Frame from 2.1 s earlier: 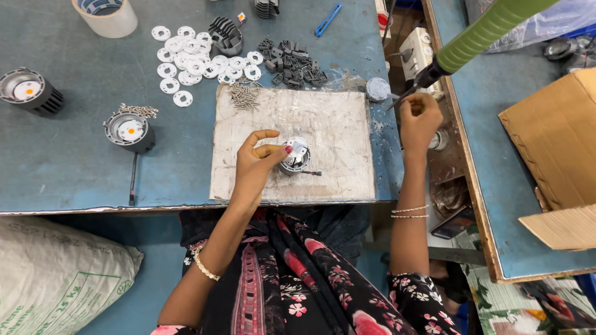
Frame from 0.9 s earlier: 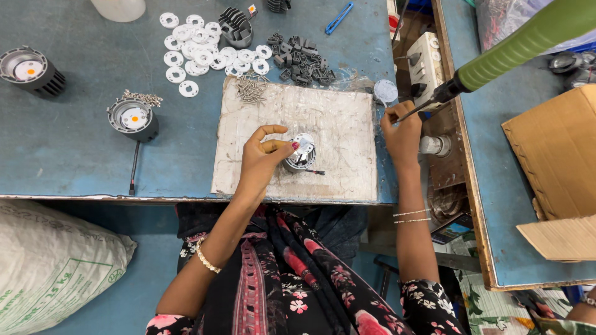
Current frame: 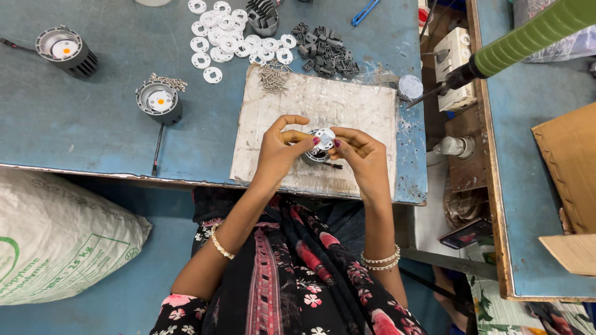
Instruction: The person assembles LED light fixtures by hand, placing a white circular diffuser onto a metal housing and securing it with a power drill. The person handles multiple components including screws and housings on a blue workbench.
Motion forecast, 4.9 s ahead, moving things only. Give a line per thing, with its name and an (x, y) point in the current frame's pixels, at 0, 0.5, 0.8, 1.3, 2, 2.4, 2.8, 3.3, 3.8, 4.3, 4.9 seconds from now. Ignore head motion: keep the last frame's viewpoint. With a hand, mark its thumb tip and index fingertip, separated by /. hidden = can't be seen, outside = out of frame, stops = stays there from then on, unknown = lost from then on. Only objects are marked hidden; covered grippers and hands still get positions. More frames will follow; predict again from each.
left hand: (313, 142)/(307, 122) (310, 137)/(305, 119) (260, 138)/(260, 137) (271, 179)/(265, 177) (261, 162)/(259, 163) (300, 150)/(300, 138) (311, 153)/(315, 142) (314, 152)/(311, 145) (316, 154)/(314, 144) (318, 148)/(314, 141) (315, 147)/(310, 139)
right hand: (336, 140)/(331, 129) (339, 142)/(336, 131) (337, 140)/(333, 129) (339, 140)/(336, 129) (339, 141)/(336, 130) (340, 142)/(337, 132) (343, 144)/(340, 137) (334, 157)/(334, 143) (333, 156)/(333, 149) (333, 149)/(332, 144) (333, 151)/(331, 146)

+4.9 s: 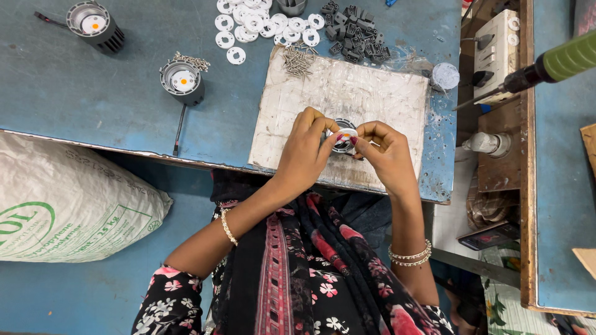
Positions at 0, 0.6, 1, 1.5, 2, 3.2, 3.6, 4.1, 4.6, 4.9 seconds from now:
left hand: (338, 136)/(334, 128) (330, 138)/(328, 131) (332, 135)/(330, 129) (330, 134)/(330, 128) (332, 133)/(331, 127) (337, 142)/(332, 137) stops

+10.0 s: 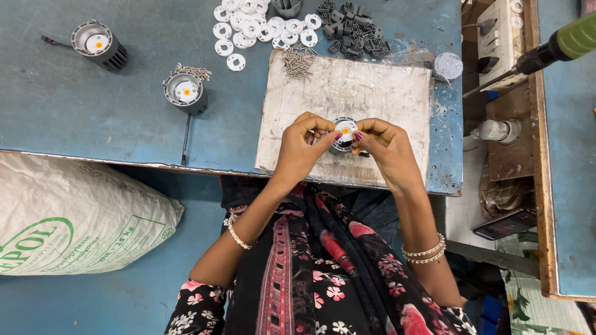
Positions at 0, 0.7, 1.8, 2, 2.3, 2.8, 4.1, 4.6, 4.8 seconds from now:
white round LED holder disc: (345, 131) (344, 133) (348, 142) (346, 157) (340, 160) (340, 164) (340, 157) stops
left hand: (337, 137)/(335, 132) (334, 140)/(334, 136) (335, 147)/(335, 139) (331, 158)/(335, 151) (324, 163)/(331, 156) (327, 168)/(330, 159) (332, 161)/(334, 152) stops
right hand: (357, 135)/(352, 131) (356, 138)/(350, 136) (360, 147)/(358, 138) (357, 160)/(357, 152) (350, 169)/(352, 158) (352, 168)/(351, 162) (350, 163)/(351, 155) stops

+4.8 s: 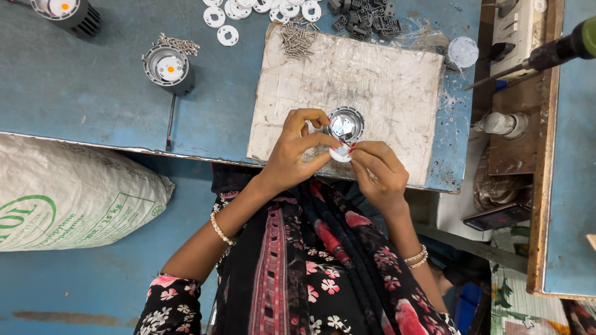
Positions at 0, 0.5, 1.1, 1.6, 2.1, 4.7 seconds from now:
white round LED holder disc: (341, 153) (340, 154) (339, 153) (341, 152) (341, 151) (346, 117)
left hand: (332, 155)/(337, 146) (329, 158)/(333, 143) (329, 157)/(327, 126) (337, 156)/(318, 120) (333, 159)/(310, 117) unknown
right hand: (351, 156)/(353, 151) (349, 156)/(353, 153) (350, 157)/(351, 153) (352, 159)/(354, 150) (351, 158)/(353, 150) (353, 123)/(354, 116)

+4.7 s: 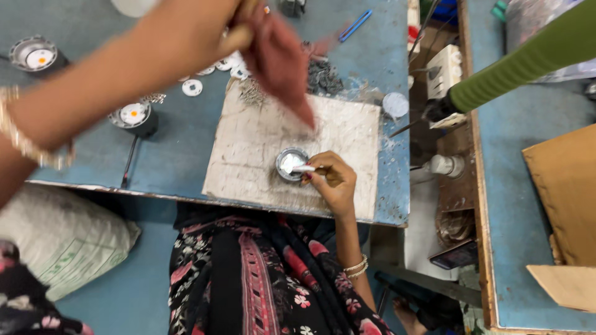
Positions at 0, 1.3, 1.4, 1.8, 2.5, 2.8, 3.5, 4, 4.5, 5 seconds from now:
white round LED holder disc: (304, 168) (300, 165) (301, 165) (299, 164) (301, 164) (299, 164) (296, 164) (294, 165) (308, 154) (303, 169)
rust-red cloth rag: hidden (171, 146) (171, 146) (181, 145) (181, 144) (188, 146) stops
right hand: (311, 173)/(311, 167) (309, 170)/(308, 166) (308, 170)/(307, 166) (307, 170)/(306, 165) (309, 170)/(307, 163) (313, 170)/(310, 164) (308, 170)/(306, 165) (311, 166)/(307, 164) (330, 146)/(327, 149) (315, 176)/(315, 174)

